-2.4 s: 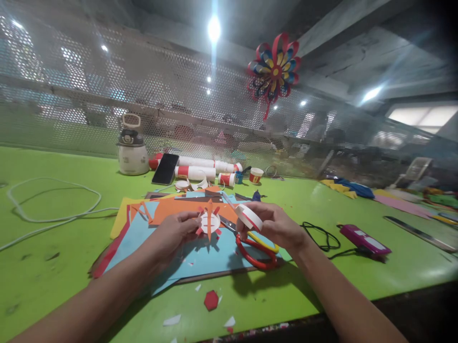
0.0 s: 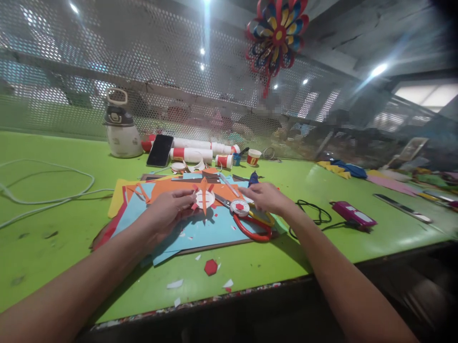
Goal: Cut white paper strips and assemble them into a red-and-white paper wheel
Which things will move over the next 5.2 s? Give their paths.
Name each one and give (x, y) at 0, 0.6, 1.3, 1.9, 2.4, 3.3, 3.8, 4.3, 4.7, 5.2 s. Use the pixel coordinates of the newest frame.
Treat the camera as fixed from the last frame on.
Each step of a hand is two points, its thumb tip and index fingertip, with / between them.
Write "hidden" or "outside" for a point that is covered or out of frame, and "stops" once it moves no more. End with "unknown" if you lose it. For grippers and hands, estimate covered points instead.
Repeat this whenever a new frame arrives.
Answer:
white paper disc with red tabs and orange strip: (204, 199) (205, 201) (197, 199) (197, 204) (196, 204) (199, 205) (200, 208) (205, 209) (203, 209) (205, 221)
white paper cup bottom with red hexagon: (240, 207) (240, 207) (207, 189) (205, 196) (206, 197) (207, 200) (206, 199) (208, 201) (206, 201) (210, 212)
left hand: (200, 198)/(204, 194) (201, 200)/(205, 196) (199, 201)/(199, 197) (200, 204)/(198, 200) (198, 203)/(201, 202) (208, 197)/(206, 202) (204, 196)/(208, 203) (203, 195)/(211, 198) (203, 198)/(210, 201) (212, 204)/(212, 215)
right hand: (240, 192)/(244, 200) (245, 214)/(233, 208) (202, 197)/(209, 190) (199, 202)/(213, 198) (199, 203)/(213, 201) (205, 204)/(213, 203) (204, 197)/(214, 202) (209, 199)/(213, 200) (209, 201)/(214, 202) (214, 196)/(213, 200)

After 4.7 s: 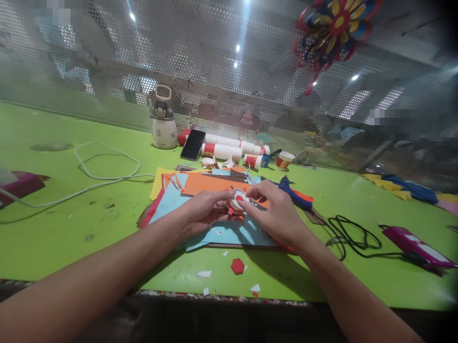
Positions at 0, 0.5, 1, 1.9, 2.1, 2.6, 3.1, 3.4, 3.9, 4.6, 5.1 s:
white paper disc with red tabs and orange strip: (235, 208) (238, 220) (246, 233) (250, 229) (251, 228) (253, 224) (249, 226) (244, 215) (242, 206) (244, 208) (249, 207)
white paper cup bottom with red hexagon: (239, 200) (244, 212) (252, 227) (255, 224) (255, 223) (257, 220) (254, 221) (247, 209) (248, 202) (251, 206) (255, 204)
left hand: (237, 196)/(243, 200) (247, 204)/(245, 215) (257, 217)/(256, 227) (259, 214)/(260, 227) (260, 214)/(261, 226) (262, 215)/(262, 226) (258, 213)/(256, 225) (250, 199)/(250, 213) (241, 191)/(249, 204) (240, 189)/(254, 199) (246, 196)/(259, 196)
right hand: (242, 201)/(247, 202) (248, 196)/(248, 200) (247, 208)/(249, 210) (249, 202)/(253, 209) (251, 201)/(255, 209) (253, 198)/(257, 207) (248, 197)/(250, 205) (250, 198)/(248, 193) (251, 198)/(248, 196) (254, 202)/(246, 195) (254, 194)/(247, 184)

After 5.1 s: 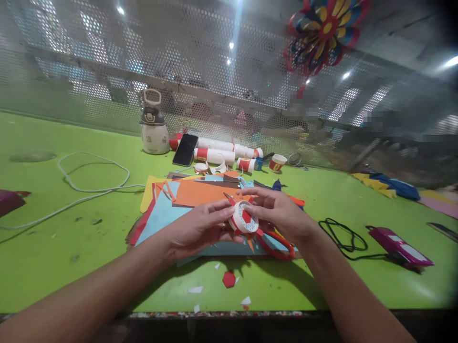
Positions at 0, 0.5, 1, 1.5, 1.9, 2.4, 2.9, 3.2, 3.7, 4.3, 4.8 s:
white paper disc with red tabs and orange strip: (239, 221) (232, 213) (234, 213) (233, 212) (234, 213) (236, 212) (232, 216) (229, 216) (234, 211) (232, 209) (226, 209)
white paper cup bottom with red hexagon: (245, 217) (241, 208) (242, 209) (242, 208) (241, 209) (241, 210) (235, 214) (231, 214) (237, 213) (233, 213) (226, 213)
left hand: (236, 210)/(249, 209) (231, 200)/(242, 203) (232, 201)/(242, 205) (231, 202)/(241, 203) (231, 202)/(243, 204) (231, 206)/(244, 207) (241, 209)/(242, 214) (238, 207)/(236, 212) (241, 207)/(244, 211) (240, 210)/(243, 196) (243, 215)/(238, 204)
right hand: (244, 207)/(238, 195) (244, 225)/(238, 196) (244, 219)/(240, 202) (244, 219)/(240, 198) (244, 222)/(240, 201) (246, 222)/(239, 198) (240, 224)/(233, 202) (236, 225)/(230, 203) (248, 222)/(246, 204) (245, 223)/(243, 204) (237, 225)/(235, 210)

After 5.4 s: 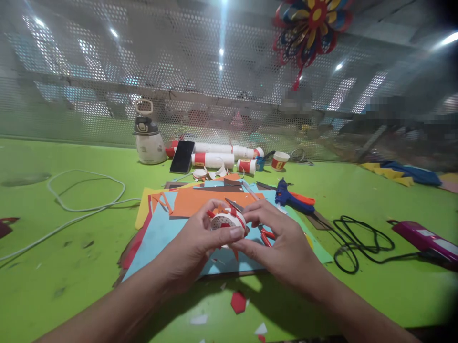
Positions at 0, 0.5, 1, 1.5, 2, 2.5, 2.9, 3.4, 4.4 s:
white paper disc with red tabs and orange strip: (230, 221) (232, 222) (233, 226) (227, 233) (220, 230) (233, 226) (235, 233) (241, 236) (230, 226)
white paper cup bottom with red hexagon: (227, 226) (227, 226) (228, 227) (225, 228) (220, 224) (233, 222) (236, 230) (241, 233) (230, 221)
left hand: (243, 229)/(231, 211) (245, 235)/(231, 203) (241, 230)/(236, 212) (241, 225)/(237, 221) (240, 223)/(227, 218) (235, 220)/(223, 188) (243, 230)/(235, 221) (245, 236)/(240, 223) (233, 222)/(229, 216)
right hand: (233, 239)/(237, 230) (235, 239)/(246, 240) (235, 243)/(243, 245) (241, 234)/(245, 243) (231, 236)/(232, 237) (242, 233)/(244, 234) (249, 218)/(250, 219) (252, 218)/(256, 218) (239, 238)/(241, 227)

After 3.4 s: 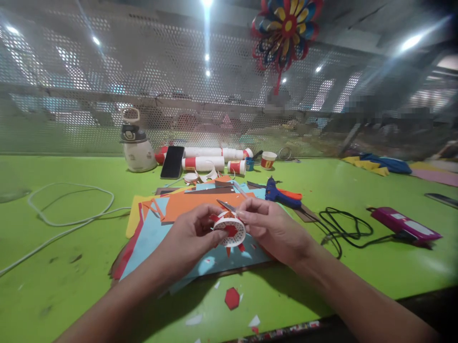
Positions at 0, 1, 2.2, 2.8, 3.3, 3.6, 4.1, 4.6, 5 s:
white paper disc with red tabs and orange strip: (229, 233) (219, 225) (205, 212) (212, 217) (214, 217) (212, 218) (211, 216) (222, 231) (221, 232)
white paper cup bottom with red hexagon: (229, 231) (219, 220) (205, 207) (212, 213) (214, 213) (213, 214) (211, 211) (223, 227) (222, 228)
left hand: (233, 233)/(229, 221) (220, 221)/(218, 215) (207, 207)/(209, 204) (215, 211)/(214, 208) (217, 212)/(214, 209) (216, 211)/(214, 207) (215, 211)/(216, 207) (220, 215)/(223, 215) (215, 213)/(218, 221)
right hand: (239, 216)/(242, 215) (227, 235)/(229, 225) (226, 219)/(230, 231) (213, 237)/(223, 252) (214, 236)/(224, 249) (213, 239)/(224, 254) (230, 224)/(234, 227) (222, 221)/(231, 233) (221, 224)/(228, 235)

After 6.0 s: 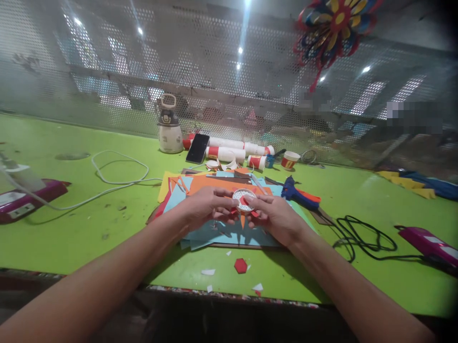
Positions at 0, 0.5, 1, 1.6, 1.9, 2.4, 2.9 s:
white paper disc with red tabs and orange strip: (243, 207) (242, 203) (246, 201) (252, 198) (253, 197) (237, 191) (232, 190)
white paper cup bottom with red hexagon: (244, 201) (242, 198) (246, 196) (253, 188) (253, 190) (237, 187) (232, 185)
left hand: (241, 206)/(241, 202) (237, 196)/(240, 203) (241, 192)/(242, 196) (247, 197)/(250, 191) (246, 199)/(249, 193) (232, 182)/(235, 185) (227, 182)/(228, 181)
right hand: (245, 198)/(241, 203) (249, 193)/(243, 202) (256, 188)/(246, 197) (262, 197)/(253, 185) (263, 200)/(255, 189) (260, 188)/(249, 189) (254, 192)/(250, 204)

